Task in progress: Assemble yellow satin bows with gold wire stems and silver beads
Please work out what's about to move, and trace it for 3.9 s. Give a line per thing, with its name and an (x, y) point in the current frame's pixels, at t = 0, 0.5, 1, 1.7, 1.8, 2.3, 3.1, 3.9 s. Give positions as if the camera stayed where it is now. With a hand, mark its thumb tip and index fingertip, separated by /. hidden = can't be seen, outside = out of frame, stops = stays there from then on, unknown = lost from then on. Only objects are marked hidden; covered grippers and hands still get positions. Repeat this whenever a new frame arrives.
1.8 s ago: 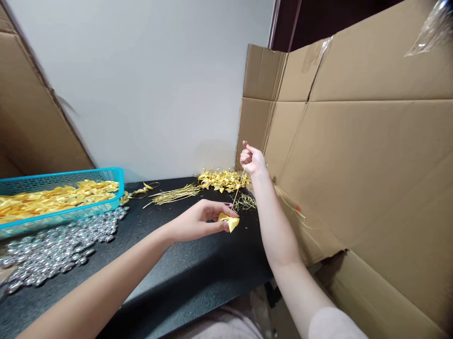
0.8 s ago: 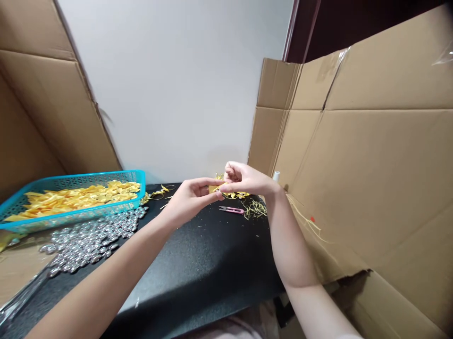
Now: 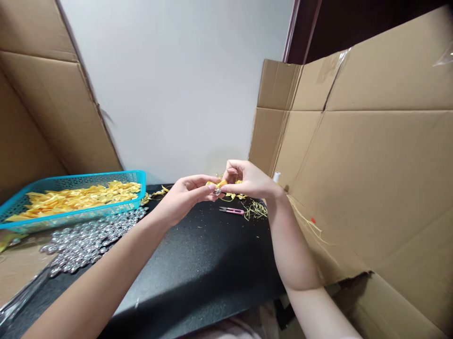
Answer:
yellow satin bow with silver bead and thread: (218, 186) (223, 195) (232, 228) (234, 235) (234, 236) (225, 229) (179, 257) (182, 270)
left hand: (219, 187)/(221, 183) (223, 195)/(223, 192) (232, 223)/(233, 226) (231, 238)/(238, 235) (232, 241)/(239, 237) (223, 232)/(232, 233) (173, 266)/(176, 275) (175, 288)/(186, 281)
right hand: (219, 192)/(237, 176) (249, 144)/(255, 157) (271, 131)/(257, 133) (266, 136)/(257, 137) (264, 138)/(257, 140) (252, 152)/(251, 154) (207, 180)/(208, 181) (205, 194)/(204, 194)

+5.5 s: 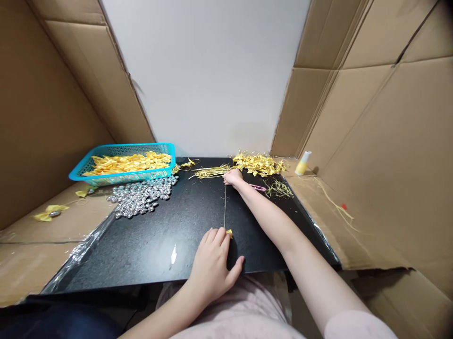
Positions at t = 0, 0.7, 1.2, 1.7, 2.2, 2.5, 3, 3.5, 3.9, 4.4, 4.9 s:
gold wire stem: hidden hidden hidden hidden hidden (210, 182) (217, 185) (221, 187) stops
left hand: (240, 256)/(234, 241) (239, 258)/(241, 237) (236, 260)/(240, 240) (198, 181)/(198, 175) (204, 182)/(202, 189) (201, 186)/(203, 192) (211, 187)/(209, 191) (219, 191)/(217, 189) (217, 193)/(219, 191) (222, 192)/(219, 192) (217, 188)/(219, 191)
right hand: (221, 171)/(222, 174) (220, 181)/(220, 179) (210, 173)/(211, 171) (208, 169)/(209, 170) (209, 180)/(210, 181) (217, 187)/(218, 187) (226, 186)/(225, 194) unknown

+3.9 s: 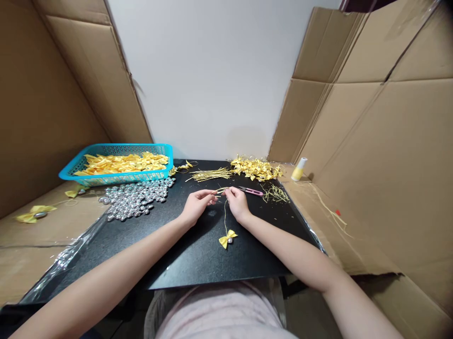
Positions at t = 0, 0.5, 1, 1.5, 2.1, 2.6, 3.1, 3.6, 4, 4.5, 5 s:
right hand: (225, 187)/(222, 196) (224, 189)/(221, 197) (224, 189)/(221, 198) (222, 191)/(220, 195) (219, 194)/(221, 192) (220, 193)/(225, 192) (219, 195)/(223, 193) (215, 198)/(222, 193) (217, 193)/(218, 197) stops

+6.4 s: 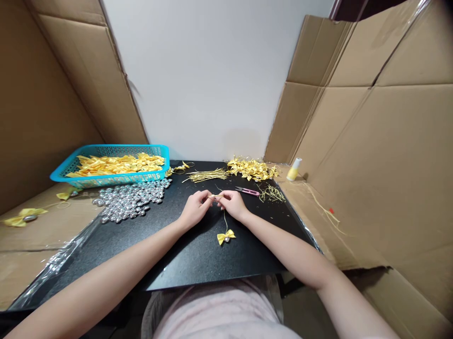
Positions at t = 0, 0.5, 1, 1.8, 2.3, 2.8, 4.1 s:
yellow satin bow with silver bead and thread: (226, 237) (226, 237) (226, 236) (226, 222) (222, 208) stops
gold wire stem: (214, 196) (216, 195) (225, 223) (229, 218) (224, 213) (223, 212) (222, 202)
left hand: (214, 197)/(212, 205) (214, 196)/(213, 205) (221, 239)/(219, 235) (228, 224)/(222, 223) (227, 213)/(223, 212) (226, 209)/(223, 210) (223, 211)/(218, 216)
right hand: (213, 197)/(217, 202) (215, 196)/(217, 202) (229, 221)/(231, 227) (231, 218)/(230, 225) (227, 207)/(225, 213) (227, 207)/(224, 212) (224, 209)/(224, 213)

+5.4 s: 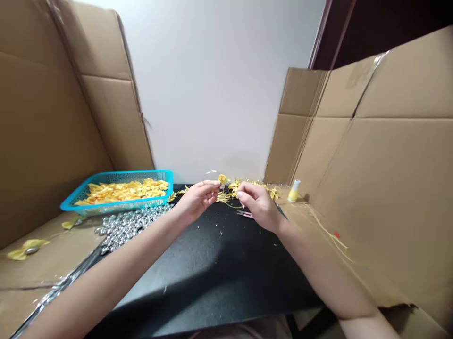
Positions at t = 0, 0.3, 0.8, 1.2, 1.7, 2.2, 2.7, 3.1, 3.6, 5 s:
yellow satin bow with silver bead and thread: (224, 181) (229, 167) (230, 170) (230, 170) (231, 171) (231, 171) (231, 171) (233, 173) (234, 177) (235, 180)
gold wire stem: (212, 172) (212, 157) (211, 158) (211, 159) (211, 159) (212, 159) (213, 159) (214, 161) (210, 166) (209, 168)
left hand: (220, 187)/(217, 187) (226, 170)/(219, 174) (227, 174)/(221, 180) (225, 175)/(219, 179) (227, 175)/(221, 178) (227, 176)/(221, 179) (229, 176)/(221, 179) (230, 177)/(223, 180) (230, 180)/(226, 182) (232, 184)/(228, 187)
right hand: (238, 194)/(243, 204) (243, 174)/(247, 185) (244, 178)/(246, 190) (244, 178)/(247, 189) (244, 178)/(246, 190) (246, 176)/(249, 189) (247, 177)/(249, 189) (243, 180)/(247, 191) (243, 182)/(247, 192) (242, 181)/(243, 192)

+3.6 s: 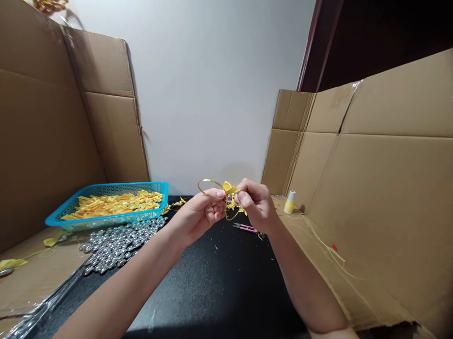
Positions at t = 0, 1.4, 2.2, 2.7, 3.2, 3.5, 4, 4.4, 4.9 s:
gold wire stem: (206, 180) (205, 182) (206, 182) (208, 181) (207, 185) (205, 188) (205, 191) (205, 191) (205, 183)
left hand: (226, 193)/(221, 195) (227, 197)/(224, 201) (227, 196)/(223, 201) (228, 197)/(224, 205) (227, 197)/(223, 202) (228, 199)/(226, 203) (229, 201)/(225, 205) (231, 202)/(226, 208) (227, 195)/(221, 202)

